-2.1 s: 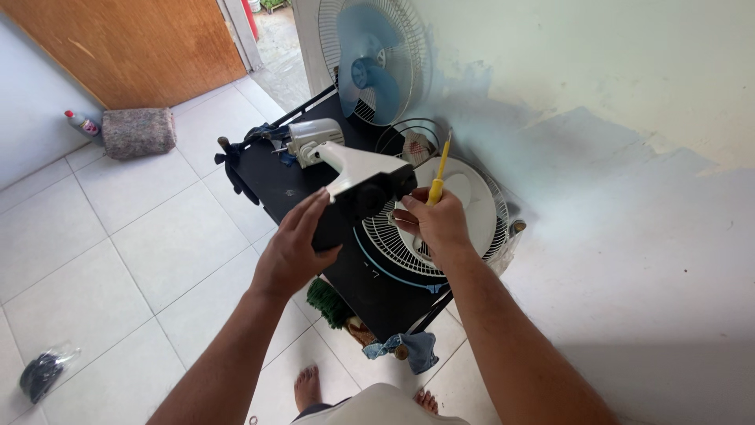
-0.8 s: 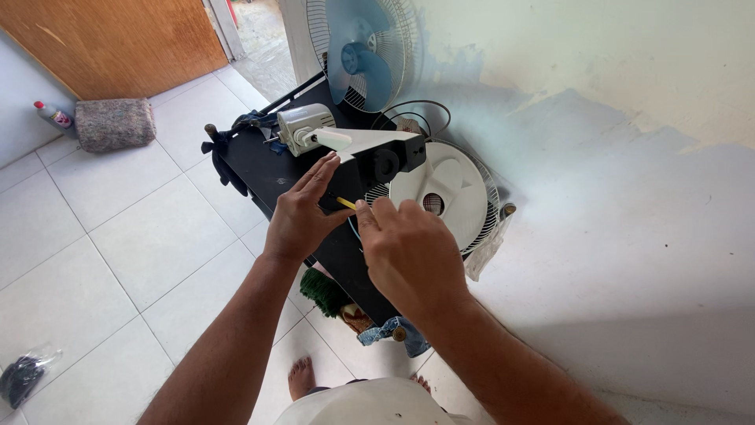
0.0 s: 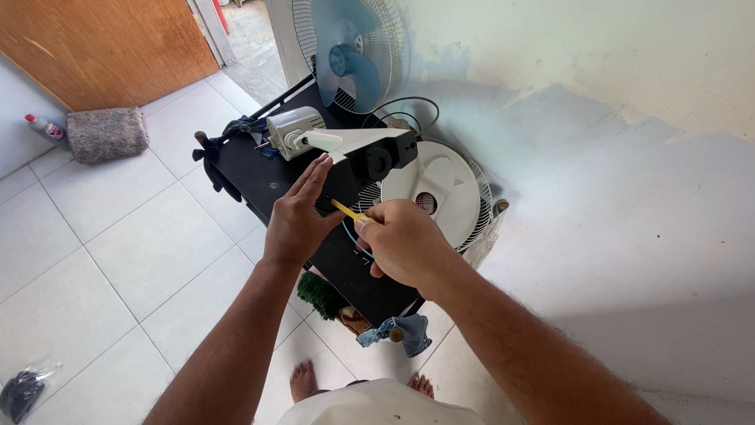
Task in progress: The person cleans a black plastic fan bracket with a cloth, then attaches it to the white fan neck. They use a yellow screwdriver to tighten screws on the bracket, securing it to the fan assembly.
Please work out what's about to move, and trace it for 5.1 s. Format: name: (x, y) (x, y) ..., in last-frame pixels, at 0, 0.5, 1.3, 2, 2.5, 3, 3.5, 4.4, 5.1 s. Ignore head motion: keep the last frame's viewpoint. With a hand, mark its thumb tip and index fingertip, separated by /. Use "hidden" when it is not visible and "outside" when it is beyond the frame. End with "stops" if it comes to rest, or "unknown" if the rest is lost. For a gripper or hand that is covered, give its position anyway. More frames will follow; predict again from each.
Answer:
white fan neck with motor and black bracket: (341, 153) (341, 154) (344, 154) (348, 158) (356, 158) (356, 156) (357, 157) (358, 162) (353, 173)
yellow screwdriver: (356, 217) (353, 209) (370, 217) (362, 221) (363, 219) (365, 218) (363, 220) (369, 233) (360, 261)
left hand: (348, 217)/(331, 158) (353, 216)/(333, 158) (355, 215)/(334, 156) (352, 222)/(340, 168) (359, 222)/(347, 169) (363, 223)/(349, 169) (361, 222)/(351, 170) (364, 230)/(349, 178) (346, 243)/(325, 196)
right hand: (361, 227)/(367, 226) (373, 230)/(370, 216) (369, 226)/(377, 204) (369, 234)/(386, 239) (364, 232)/(368, 237) (373, 226)/(379, 240) (368, 229)/(377, 244) (376, 241)/(379, 256) (370, 266)/(368, 256)

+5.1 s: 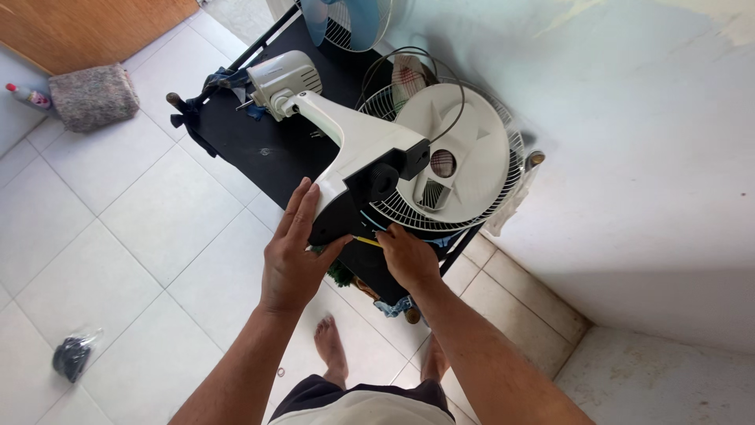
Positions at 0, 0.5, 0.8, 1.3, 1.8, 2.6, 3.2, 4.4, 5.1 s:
white fan neck with motor and black bracket: (352, 151) (339, 138) (323, 137) (292, 142) (288, 140) (307, 141) stops
yellow screwdriver: (372, 242) (374, 245) (396, 201) (312, 123) (343, 92) (382, 177) (380, 174) (356, 165) (374, 172)
left hand: (351, 240)/(319, 186) (331, 226)/(293, 169) (316, 215)/(269, 151) (316, 213)/(263, 146) (317, 215)/(261, 145) (320, 211)/(263, 145) (321, 213)/(266, 144) (327, 217)/(273, 150) (326, 218)/(273, 151)
right hand: (384, 248)/(380, 235) (384, 249)/(388, 244) (380, 215)/(389, 216) (321, 140)/(342, 132) (328, 126)/(348, 120) (392, 199)/(393, 172) (397, 196)/(397, 173) (383, 186)/(376, 152) (382, 193)/(396, 162)

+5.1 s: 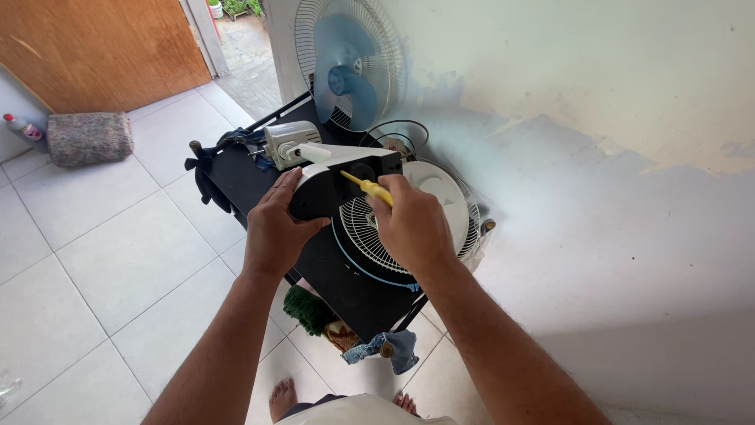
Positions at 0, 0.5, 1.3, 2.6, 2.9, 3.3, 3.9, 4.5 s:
right hand: (375, 202)/(386, 184) (375, 188)/(401, 190) (375, 188)/(395, 178) (373, 188)/(396, 178) (375, 189)/(395, 181) (370, 189)/(394, 181) (378, 187)/(400, 203) (370, 189)/(398, 188)

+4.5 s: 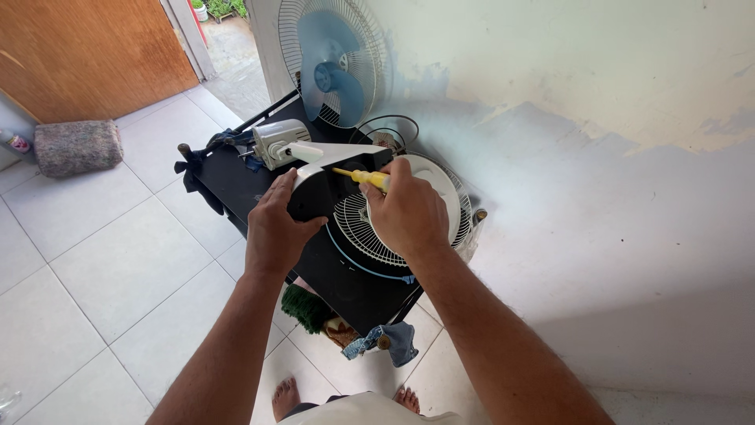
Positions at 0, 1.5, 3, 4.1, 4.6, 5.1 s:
white fan neck with motor and black bracket: (320, 163) (323, 170) (328, 182) (317, 163) (314, 158) (314, 157)
yellow screwdriver: (363, 177) (363, 189) (375, 267) (396, 218) (382, 206) (380, 208)
left hand: (328, 221)/(292, 167) (329, 227)/(295, 174) (324, 239)/(297, 187) (315, 214)/(281, 163) stops
right hand: (360, 183)/(388, 182) (355, 189)/(375, 187) (377, 272)/(385, 266) (408, 221)/(406, 220) (392, 212)/(393, 208) (387, 215)/(391, 209)

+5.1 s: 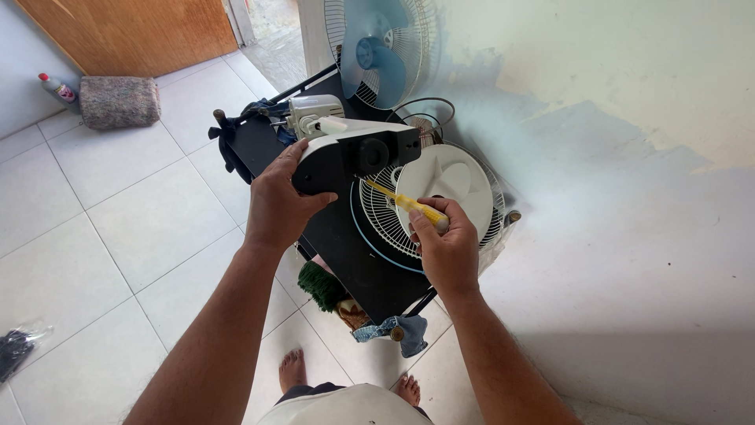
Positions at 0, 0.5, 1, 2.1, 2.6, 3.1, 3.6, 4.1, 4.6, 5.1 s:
yellow screwdriver: (407, 203) (406, 203) (384, 197) (392, 197) stops
left hand: (337, 198)/(306, 141) (338, 198)/(307, 142) (342, 202)/(311, 145) (343, 205)/(314, 147) (344, 207)/(314, 150) stops
right hand: (413, 211)/(418, 206) (409, 210)/(418, 204) (384, 214)/(395, 193) (401, 197)/(421, 202) (394, 200)/(416, 198) (397, 210)/(415, 223) (390, 204)/(414, 196) (396, 210)/(417, 221) (384, 200)/(411, 201) (394, 209)/(418, 218)

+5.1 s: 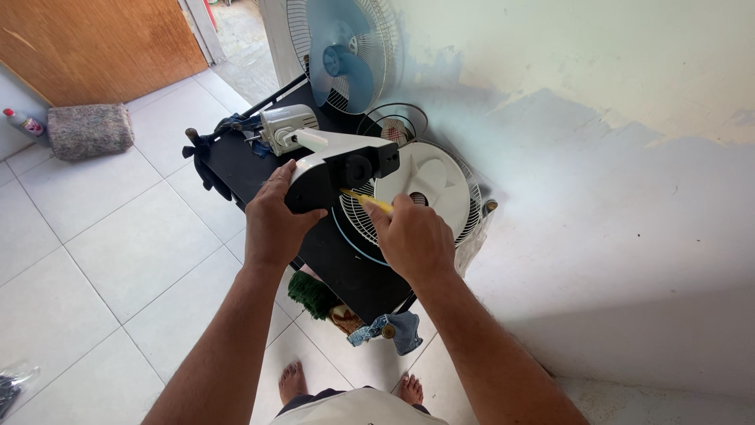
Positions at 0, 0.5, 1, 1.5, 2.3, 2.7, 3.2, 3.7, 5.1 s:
white fan neck with motor and black bracket: (328, 153) (330, 155) (331, 157) (331, 157) (334, 158) (333, 157) (334, 161) (333, 171) (325, 162)
yellow screwdriver: (368, 202) (369, 204) (366, 213) (364, 212) (364, 211) (364, 215) (365, 221) (384, 245) (392, 228)
left hand: (326, 214)/(292, 161) (328, 217)/(295, 164) (327, 221)/(297, 169) (330, 224)/(298, 171) (332, 225)/(300, 173) (333, 227)/(303, 175) (331, 229)/(299, 179) (330, 236)/(302, 185) (324, 226)/(293, 174)
right hand: (371, 210)/(396, 216) (364, 204)/(384, 205) (363, 222)/(379, 215) (364, 218)/(376, 223) (366, 222)/(378, 229) (364, 223)/(377, 230) (365, 215)/(364, 229) (386, 253)/(396, 240) (396, 224)/(403, 219)

